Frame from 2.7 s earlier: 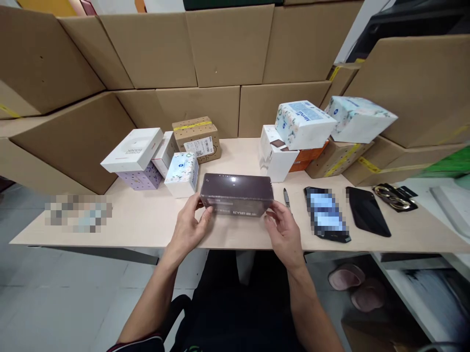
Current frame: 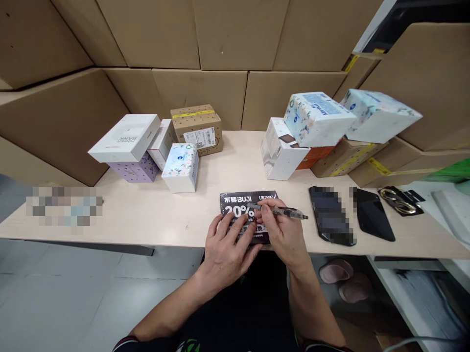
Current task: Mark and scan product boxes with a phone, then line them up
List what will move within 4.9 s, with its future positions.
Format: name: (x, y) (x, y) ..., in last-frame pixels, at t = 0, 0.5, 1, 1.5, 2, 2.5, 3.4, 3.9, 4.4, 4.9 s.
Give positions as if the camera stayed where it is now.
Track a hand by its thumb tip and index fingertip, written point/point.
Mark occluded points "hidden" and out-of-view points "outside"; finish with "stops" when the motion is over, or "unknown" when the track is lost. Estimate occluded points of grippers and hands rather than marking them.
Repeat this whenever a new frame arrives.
dark brown chocolate oat snack box: (248, 215) (248, 215) (249, 208) (250, 208) (249, 208) (236, 207) (234, 205) (233, 206) (233, 207) (248, 208)
black and clear pen: (279, 210) (294, 213) (287, 214) (277, 219) stops
rugged black scanner phone: (332, 215) (332, 215) (332, 215) (329, 212) (318, 210) (260, 212) (258, 214) (258, 215) (284, 213) (309, 211)
left hand: (256, 243)/(255, 224) (256, 243)/(255, 224) (250, 233)/(250, 215) (245, 232)/(246, 219) (244, 231)/(246, 218) (242, 230)/(237, 205) (240, 228)/(241, 206) (240, 228)/(235, 205) (241, 228)/(238, 206) (240, 229)/(240, 215)
right hand: (263, 207)/(256, 206) (281, 208)/(273, 201) (293, 223)/(280, 204) (311, 222)/(346, 212) (304, 225)/(343, 209) (254, 233)/(283, 208) stops

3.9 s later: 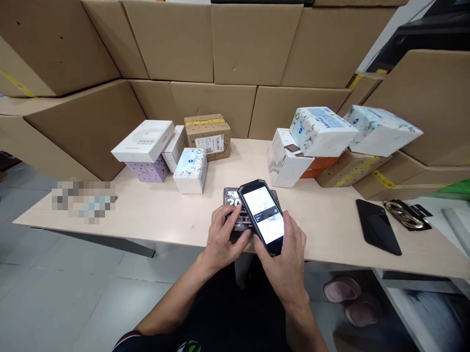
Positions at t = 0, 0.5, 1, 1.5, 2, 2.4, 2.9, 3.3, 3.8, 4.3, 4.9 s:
dark brown chocolate oat snack box: (239, 207) (239, 208) (253, 211) (242, 194) (231, 167) (214, 151) (208, 163) stops
rugged black scanner phone: (263, 216) (288, 216) (312, 216) (327, 223) (333, 223) (327, 221) stops
white and blue floral tissue pack: (323, 131) (323, 131) (323, 131) (323, 131) (323, 131) (323, 131) (314, 132) (253, 198) (251, 202) (250, 205) (248, 209)
left hand: (245, 230)/(242, 206) (245, 230)/(244, 208) (245, 231)/(246, 217) (238, 205)/(234, 197) (233, 172)/(233, 157) (233, 171)/(234, 155) (251, 209)/(257, 203) (237, 206)/(235, 189) (234, 211)/(237, 198) (229, 209)/(227, 194) (223, 211)/(226, 197)

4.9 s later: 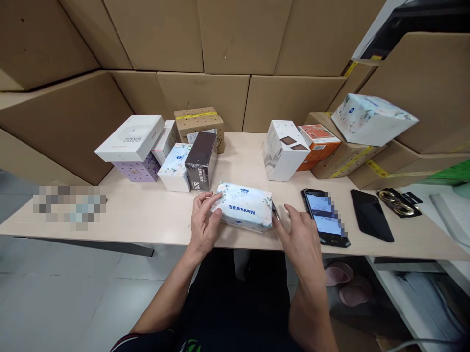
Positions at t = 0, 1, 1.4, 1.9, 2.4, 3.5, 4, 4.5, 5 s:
black and clear pen: (275, 209) (309, 199) (287, 197) (285, 199) (300, 202) (281, 227) stops
rugged black scanner phone: (325, 217) (325, 217) (325, 217) (325, 217) (325, 217) (321, 215) (319, 212) (279, 206) (260, 211)
left hand: (219, 209)/(221, 195) (255, 224)/(256, 206) (259, 224)/(254, 205) (259, 224)/(254, 206) (258, 224)/(254, 206) (248, 224)/(254, 217) (248, 225)/(256, 216) (247, 223)/(250, 207) (247, 222)/(247, 203)
right hand: (275, 217)/(283, 204) (302, 191)/(291, 187) (274, 191)/(269, 195) (270, 194)/(265, 201) (286, 192)/(278, 195) (305, 224)/(342, 211) (308, 221)/(337, 209) (270, 223)/(303, 199) (256, 226)/(282, 202)

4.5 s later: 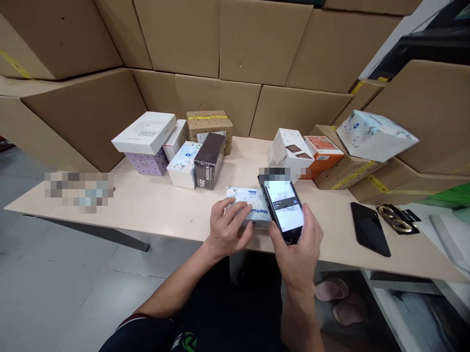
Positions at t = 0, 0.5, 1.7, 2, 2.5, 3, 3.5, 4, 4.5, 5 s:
rugged black scanner phone: (283, 205) (266, 208) (266, 208) (266, 208) (266, 208) (323, 216) (329, 220) (332, 218) (337, 222) (337, 222)
white and blue floral tissue pack: (250, 206) (242, 205) (241, 205) (240, 205) (241, 205) (253, 206) (257, 203) (233, 158) (231, 161) (231, 161)
white Super Meal box: (289, 154) (289, 154) (289, 154) (289, 154) (289, 154) (289, 154) (289, 154) (289, 154) (287, 157) (281, 190)
left hand: (249, 222)/(253, 206) (249, 221)/(251, 202) (247, 217)/(250, 197) (247, 218)/(247, 196) (246, 219)/(243, 195) (242, 216)/(236, 187) (239, 223)/(242, 188) (233, 185)/(246, 169) (251, 215)/(251, 218) (242, 201)/(242, 183)
right hand: (271, 224)/(305, 203) (257, 226)/(285, 204) (257, 226)/(287, 205) (257, 226)/(287, 204) (257, 226)/(287, 204) (309, 226)/(345, 216) (317, 229)/(344, 222) (321, 221)/(345, 209) (281, 157)/(300, 147) (310, 213)/(310, 202)

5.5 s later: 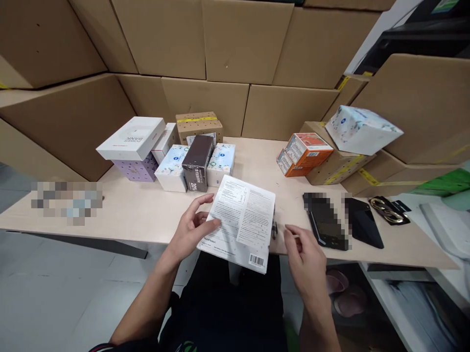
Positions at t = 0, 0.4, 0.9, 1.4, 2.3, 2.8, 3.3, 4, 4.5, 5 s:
black and clear pen: (275, 229) (287, 221) (303, 212) (316, 215) (303, 211) (313, 214) (321, 192) (291, 188) stops
white Super Meal box: (239, 222) (244, 207) (243, 201) (261, 211) stops
left hand: (220, 219)/(215, 197) (232, 226)/(234, 188) (228, 225)/(219, 177) (236, 249)/(245, 222) (230, 211)/(232, 198) (228, 210)/(226, 197) (250, 229)/(257, 213) stops
right hand: (286, 234)/(282, 227) (282, 216)/(283, 206) (292, 215)/(293, 210) (308, 220)/(297, 217) (297, 222)/(291, 217) (313, 218)/(313, 204) (301, 184)/(296, 183) (265, 188)/(264, 193) stops

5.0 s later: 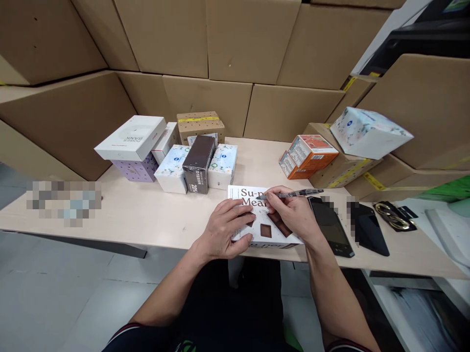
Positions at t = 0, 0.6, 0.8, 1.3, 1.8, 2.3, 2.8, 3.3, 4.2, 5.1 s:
black and clear pen: (294, 194) (322, 205) (295, 209) hidden hidden hidden hidden hidden hidden hidden
rugged black scanner phone: (332, 226) (332, 226) (332, 226) (326, 223) (322, 222) (311, 227) (268, 220) (270, 219) (267, 222) (316, 220)
white Super Meal box: (263, 216) (261, 215) (257, 212) (257, 212) (257, 212) (257, 214) (247, 210) (247, 209) (248, 211) (256, 213)
left hand: (251, 235)/(258, 219) (245, 230)/(254, 216) (242, 226)/(251, 213) (241, 228)/(248, 214) (241, 228)/(249, 216) (242, 224)/(252, 212) (243, 221)/(253, 199) (243, 221)/(255, 199) (244, 223)/(251, 201) (245, 223)/(250, 203)
right hand: (268, 193)/(266, 200) (309, 196)/(304, 185) (301, 216)/(288, 197) (310, 222)/(327, 205) (312, 228)/(335, 218) (288, 235)/(323, 213) (264, 233)/(291, 210) (262, 234)/(290, 210) (262, 234)/(291, 210) (301, 230)/(343, 215)

